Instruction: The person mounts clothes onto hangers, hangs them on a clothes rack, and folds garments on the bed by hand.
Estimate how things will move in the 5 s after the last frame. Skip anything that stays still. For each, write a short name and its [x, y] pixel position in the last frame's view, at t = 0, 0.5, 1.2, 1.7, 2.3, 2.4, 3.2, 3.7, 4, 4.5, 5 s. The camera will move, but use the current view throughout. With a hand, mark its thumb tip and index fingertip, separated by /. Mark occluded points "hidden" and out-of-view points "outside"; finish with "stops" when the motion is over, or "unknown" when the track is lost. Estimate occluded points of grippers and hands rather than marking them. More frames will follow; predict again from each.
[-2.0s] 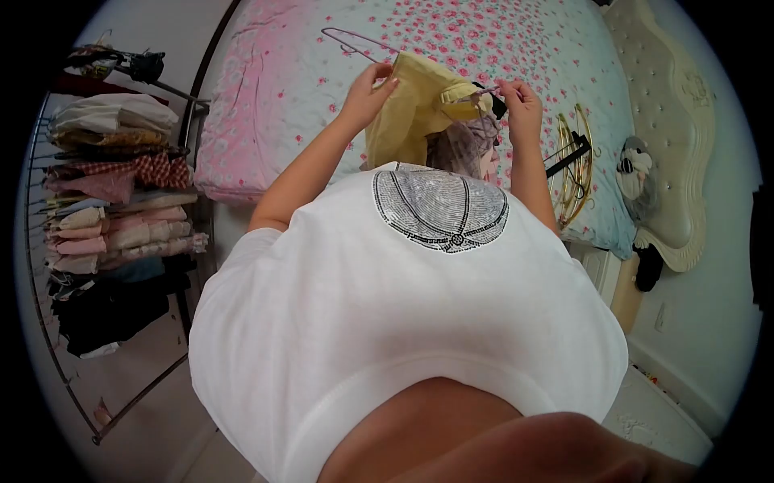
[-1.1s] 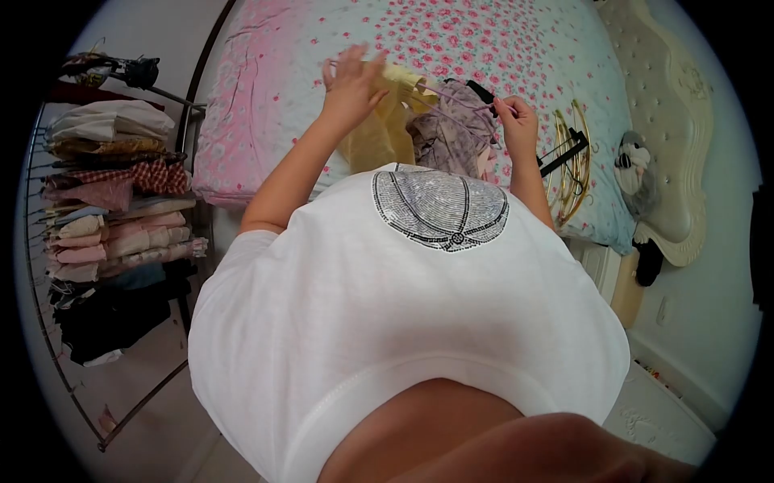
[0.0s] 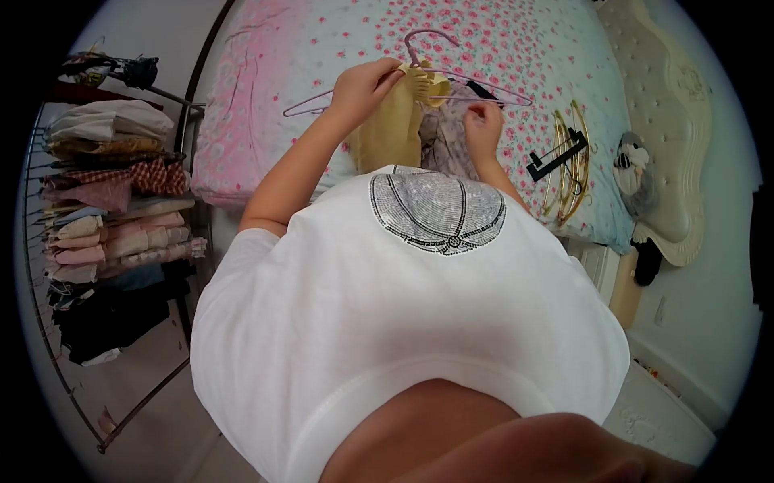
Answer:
yellow ruffled top: [391, 127] [395, 119] [405, 121] [401, 124] [401, 126] [402, 123] [398, 137] [424, 127] [428, 129] [406, 122] [368, 115]
purple hanger: [417, 72] [395, 71] [383, 72] [370, 83] [373, 84] [371, 82] [433, 102] [446, 77] [458, 81] [432, 75] [410, 76]
left hand: [399, 76]/[397, 69] [372, 73]/[372, 71] [371, 85]/[370, 79] [371, 79]/[368, 94] [369, 81]/[366, 91] [369, 80]/[366, 89] [426, 105]/[439, 92] [409, 95]/[409, 76] [400, 113]/[399, 94] [370, 93]/[372, 88] [342, 83]/[339, 93]
right hand: [464, 114]/[474, 106] [470, 100]/[464, 91] [503, 104]/[534, 82] [498, 103]/[497, 89] [489, 117]/[487, 106] [491, 116]/[487, 103] [443, 73]/[439, 72] [459, 82]/[449, 78] [470, 89]/[459, 83] [436, 87]/[427, 83] [410, 80]/[421, 65]

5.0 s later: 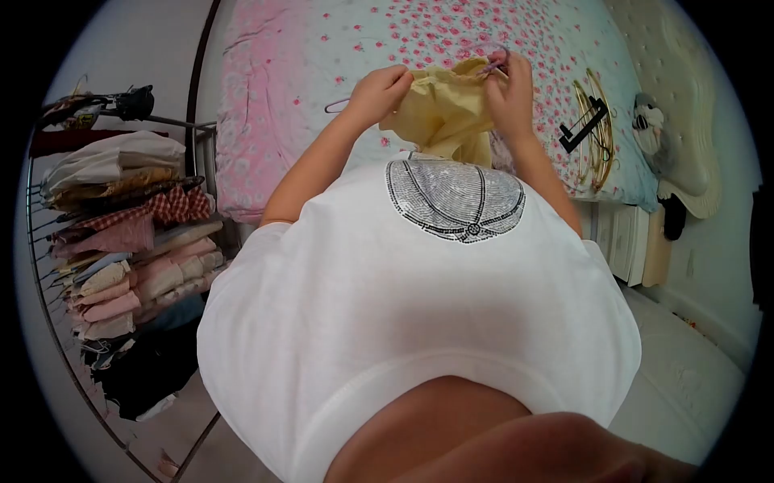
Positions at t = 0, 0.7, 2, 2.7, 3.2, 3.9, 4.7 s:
purple hanger: [486, 70] [486, 59] [493, 62] [495, 63] [494, 62] [495, 63] [501, 64]
left hand: [411, 78]/[404, 89] [422, 66]/[415, 76] [438, 78]/[431, 74] [446, 77]/[442, 72] [445, 84]/[437, 77] [437, 76]/[440, 67] [440, 76]/[445, 68]
right hand: [488, 75]/[494, 59] [450, 80]/[452, 70] [448, 77]/[453, 71] [456, 73]/[454, 67] [453, 74]/[453, 68] [452, 77]/[450, 71] [452, 70]/[455, 66]

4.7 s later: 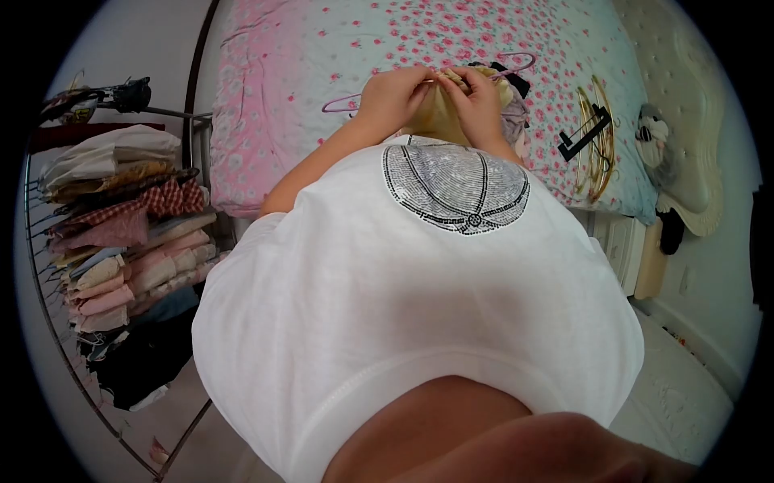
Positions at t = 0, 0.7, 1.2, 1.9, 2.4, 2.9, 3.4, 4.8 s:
yellow ruffled top: [435, 115] [440, 110] [459, 110] [445, 98] [446, 99] [438, 108] [428, 110] [433, 122]
purple hanger: [496, 75] [480, 78] [515, 73] [489, 66] [476, 65] [461, 69] [460, 73] [447, 65]
left hand: [428, 86]/[434, 78] [405, 76]/[406, 73] [370, 62]/[372, 58] [396, 65]/[401, 58] [414, 73]/[426, 63] [398, 74]/[407, 63] [389, 76]/[392, 68] [446, 93]/[447, 83]
right hand: [443, 80]/[447, 74] [488, 88]/[493, 80] [544, 83]/[538, 93] [507, 76]/[513, 84] [488, 71]/[490, 73] [473, 78]/[478, 85] [475, 81]/[476, 88] [460, 86]/[455, 94]

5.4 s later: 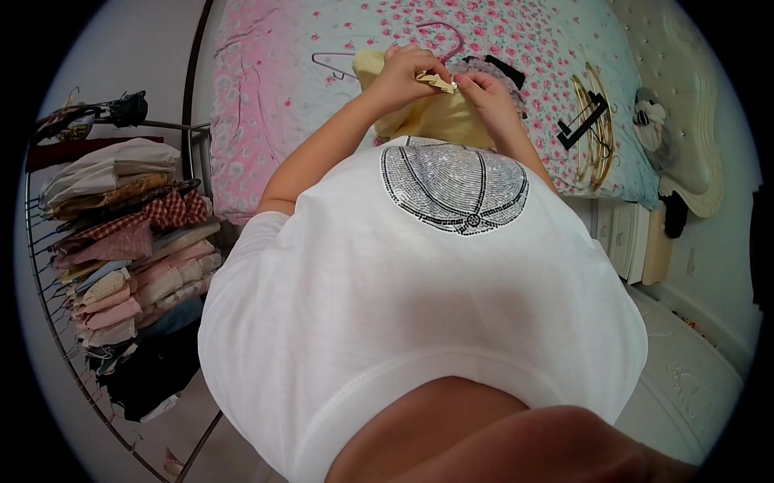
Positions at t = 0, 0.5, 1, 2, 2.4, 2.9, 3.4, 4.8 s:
yellow ruffled top: [435, 117] [437, 116] [440, 115] [438, 117] [438, 115] [438, 115] [438, 116] [438, 99]
left hand: [438, 91]/[443, 81] [438, 92]/[443, 82] [437, 91]/[446, 78] [437, 89]/[444, 77] [436, 88]/[442, 76] [436, 87]/[441, 76] [439, 84]/[440, 74] [360, 69]/[357, 62]
right hand: [458, 77]/[454, 85] [457, 75]/[451, 85] [456, 73]/[448, 83] [452, 89]/[449, 83] [453, 85]/[452, 81] [455, 83]/[450, 79] [454, 87]/[450, 80] [517, 97]/[518, 92]

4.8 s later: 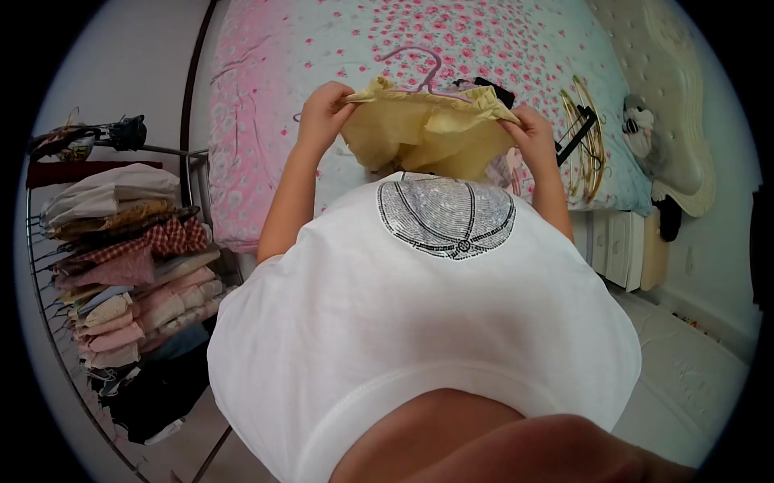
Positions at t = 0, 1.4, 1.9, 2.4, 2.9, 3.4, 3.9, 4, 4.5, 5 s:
yellow ruffled top: [429, 130] [452, 129] [446, 159] [498, 170] [469, 184] [320, 289] [228, 381] [228, 384] [190, 366] [187, 400]
purple hanger: [423, 89] [441, 79] [470, 99] [500, 117] [449, 127] [243, 279] [202, 376] [206, 381] [175, 376] [185, 415]
left hand: [354, 104]/[350, 96] [396, 106]/[394, 105] [460, 106]/[472, 97] [433, 121]/[431, 102] [396, 171]/[389, 168] [240, 320]/[236, 311] [222, 408]/[218, 409] [226, 413]/[223, 414] [199, 402]/[202, 404] [208, 432]/[210, 432]
right hand: [505, 123]/[506, 119] [528, 85]/[539, 73] [460, 105]/[454, 90] [568, 167]/[546, 145] [533, 129]/[525, 119] [359, 175]/[353, 168] [199, 305]/[196, 301] [191, 309]/[190, 304] [152, 321]/[151, 315] [154, 375]/[150, 369]

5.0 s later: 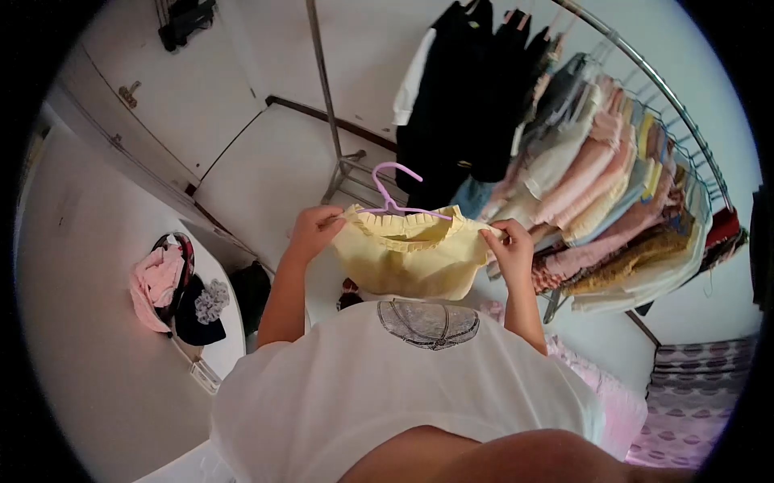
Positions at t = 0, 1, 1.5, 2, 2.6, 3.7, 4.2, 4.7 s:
yellow ruffled top: [411, 254] [351, 79] [389, 69] [419, 72] [420, 54] [417, 62] [433, 14] [408, 49]
purple hanger: [393, 209] [362, 45] outside [440, 6] outside [447, 0] [436, 2] [426, 20]
black top with white sleeves: [435, 85] [456, 49] [459, 51] [462, 48] [454, 44] [448, 41] [434, 45] [433, 64]
left hand: [343, 219]/[339, 218] [320, 79]/[331, 76] [402, 4]/[410, 5] [434, 15]/[437, 16] [427, 12]/[431, 11] [447, 24]/[446, 5] [420, 48]/[422, 30] [406, 110]/[414, 97]
right hand: [485, 232]/[495, 229] [474, 56]/[469, 33] [485, 57]/[479, 38] [471, 54]/[472, 33] [457, 49]/[463, 28] [428, 44]/[457, 19] [412, 56]/[437, 33] [401, 113]/[425, 89]

